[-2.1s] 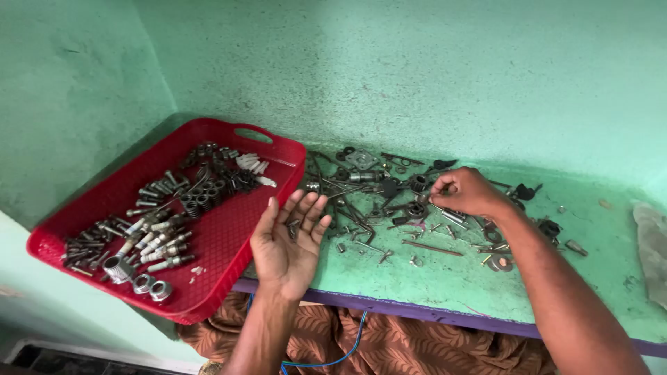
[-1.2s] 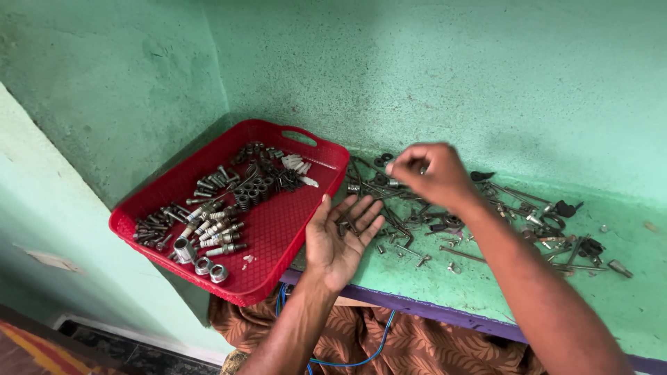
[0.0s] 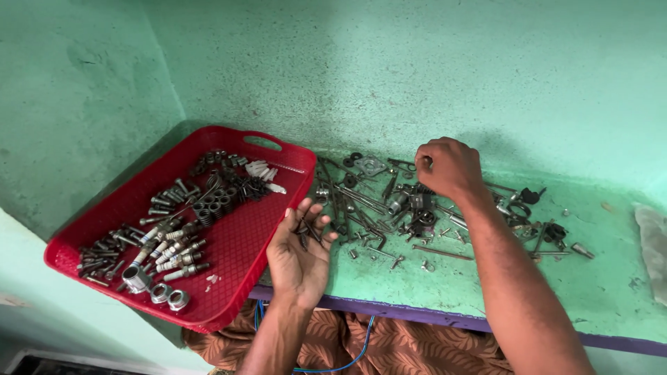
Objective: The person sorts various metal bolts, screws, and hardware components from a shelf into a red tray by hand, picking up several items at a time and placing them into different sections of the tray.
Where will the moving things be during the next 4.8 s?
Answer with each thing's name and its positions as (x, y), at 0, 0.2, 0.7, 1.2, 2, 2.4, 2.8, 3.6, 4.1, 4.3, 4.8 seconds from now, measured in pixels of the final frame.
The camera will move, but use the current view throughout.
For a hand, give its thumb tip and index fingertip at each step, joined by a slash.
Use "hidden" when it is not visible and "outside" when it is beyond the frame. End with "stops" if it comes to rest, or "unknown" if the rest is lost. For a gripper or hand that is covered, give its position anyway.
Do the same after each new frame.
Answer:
silver cylindrical fitting: (399, 203) (399, 203) (399, 203) (399, 203) (399, 203) (399, 203) (399, 203) (413, 189) stops
right hand: (428, 163)/(420, 165) (427, 161)/(421, 164) (437, 161)/(431, 164) (498, 159)/(501, 154) (415, 201)/(405, 185) (430, 193)/(432, 184) (437, 195)/(427, 176) (425, 189)/(427, 176) (413, 181)/(414, 162) (387, 217)/(378, 205) (397, 205)/(389, 197)

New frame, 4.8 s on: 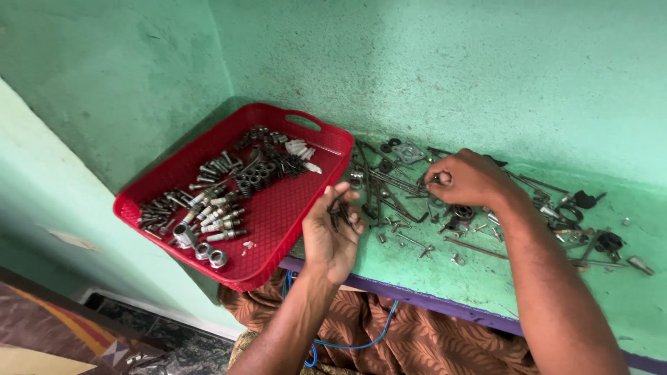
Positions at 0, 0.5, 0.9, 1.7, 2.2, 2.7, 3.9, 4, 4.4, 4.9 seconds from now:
bunch of short dark screws: (341, 213) (328, 241) (344, 219) (345, 207) (354, 205) (355, 204) (353, 214) (354, 217) (357, 219) (360, 214)
left hand: (327, 188)/(343, 185) (305, 213)/(333, 212) (323, 192)/(352, 187) (312, 182)/(346, 170) (315, 184)/(350, 170) (312, 182)/(355, 172) (304, 185)/(344, 170) (303, 184)/(344, 170) (305, 184)/(345, 170) (313, 186)/(350, 174)
right hand: (435, 193)/(427, 184) (386, 211)/(371, 200) (437, 146)/(435, 145) (354, 213)/(354, 194) (364, 207)/(356, 190) (359, 211)/(355, 196) (355, 228)/(345, 208) (354, 228)/(344, 209) (353, 236)/(343, 216) (355, 225)/(345, 214)

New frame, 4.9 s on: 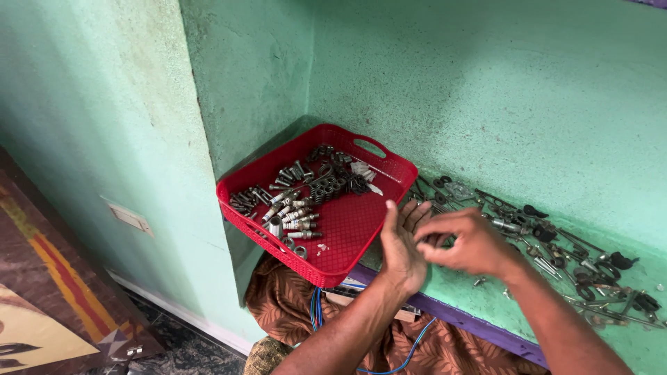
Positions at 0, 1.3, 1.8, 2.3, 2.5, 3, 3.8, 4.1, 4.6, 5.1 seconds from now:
bunch of short dark screws: (422, 242) (386, 184) stops
left hand: (386, 207)/(415, 204) (452, 261)/(460, 268) (449, 258)/(458, 265) (451, 258)/(461, 266) (451, 257)/(462, 264) (445, 245)/(450, 250) (496, 219)/(497, 216) (475, 221)/(479, 216) (494, 230)/(491, 222) (499, 232)/(486, 217)
right hand: (425, 249)/(417, 238) (392, 187)/(386, 179) (394, 190)/(388, 182) (393, 187)/(386, 182) (390, 178)/(385, 174) (463, 183)/(461, 178) (524, 226)/(516, 217) (526, 239)/(522, 228) (528, 233)/(518, 223) (528, 230)/(515, 223)

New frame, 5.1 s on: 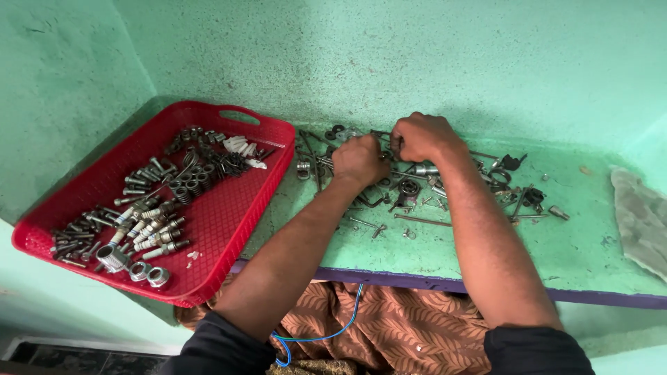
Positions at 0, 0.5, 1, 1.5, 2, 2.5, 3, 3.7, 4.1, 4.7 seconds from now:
bunch of long thin bolts: hidden hidden hidden (379, 131) (307, 229) (286, 229) (298, 226) (304, 214) (306, 213) (329, 219)
left hand: (386, 167)/(373, 155) (372, 155)/(365, 151) (366, 148)/(366, 143) (378, 141)/(376, 131) (297, 216)/(297, 201) (255, 204)/(286, 198) (253, 200)/(305, 188) (282, 196)/(307, 181) (280, 191)/(304, 184) (303, 182)/(349, 189)
right hand: (410, 156)/(399, 153) (405, 155)/(394, 149) (401, 162)/(389, 152) (390, 135)/(382, 126) (413, 164)/(410, 158) (370, 232)/(365, 222) (339, 208)/(340, 202) (421, 212)/(416, 202) (414, 216)/(411, 206) (356, 203)/(349, 193)

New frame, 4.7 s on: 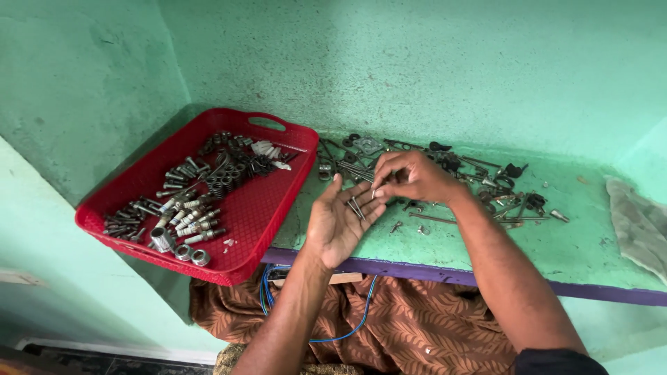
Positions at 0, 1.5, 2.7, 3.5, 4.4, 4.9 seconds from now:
bunch of long thin bolts: (355, 208) (345, 197) (360, 205) (352, 200) (360, 191) (351, 196)
left hand: (335, 174)/(373, 183) (328, 171)/(346, 170) (347, 173)/(371, 179) (336, 177)/(359, 179) (349, 171)/(365, 172) (340, 177)/(356, 181)
right hand: (379, 195)/(374, 186) (469, 208)/(468, 199) (414, 182)/(417, 176) (524, 186)/(529, 186) (556, 192)/(553, 185) (513, 157)/(508, 153)

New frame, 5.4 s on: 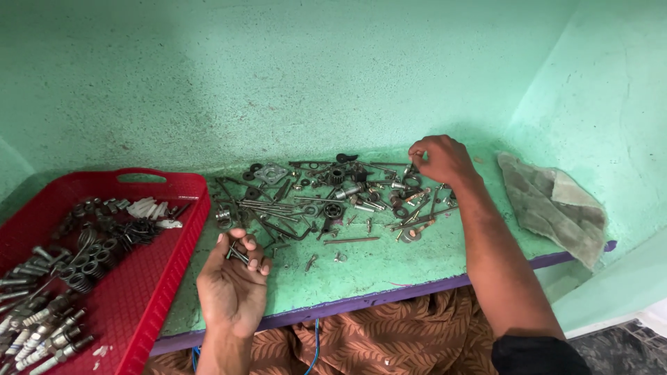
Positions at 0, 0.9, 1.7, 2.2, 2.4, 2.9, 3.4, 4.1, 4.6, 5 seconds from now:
bunch of long thin bolts: (239, 253) (243, 254) (236, 256) (237, 258) (226, 255) (217, 260) (206, 263) stops
silver cylindrical fitting: (348, 191) (348, 191) (359, 187) (368, 183) (366, 181) hidden hidden hidden hidden hidden
left hand: (218, 238)/(238, 236) (215, 237)/(238, 230) (213, 237)/(235, 230) (212, 238)/(234, 231) (190, 244)/(219, 230) (170, 255)/(201, 229) (149, 268)/(189, 230) (150, 278)/(193, 245) (151, 278)/(193, 245) (157, 272)/(197, 243)
right hand: (415, 158)/(411, 155) (417, 177)/(413, 173) (370, 191)/(371, 185) (380, 183)/(379, 176) (374, 177)/(374, 172) (310, 179)/(298, 180) (318, 171)/(312, 168) (315, 205)/(317, 201) (283, 216)/(270, 204) (281, 190)/(274, 185)

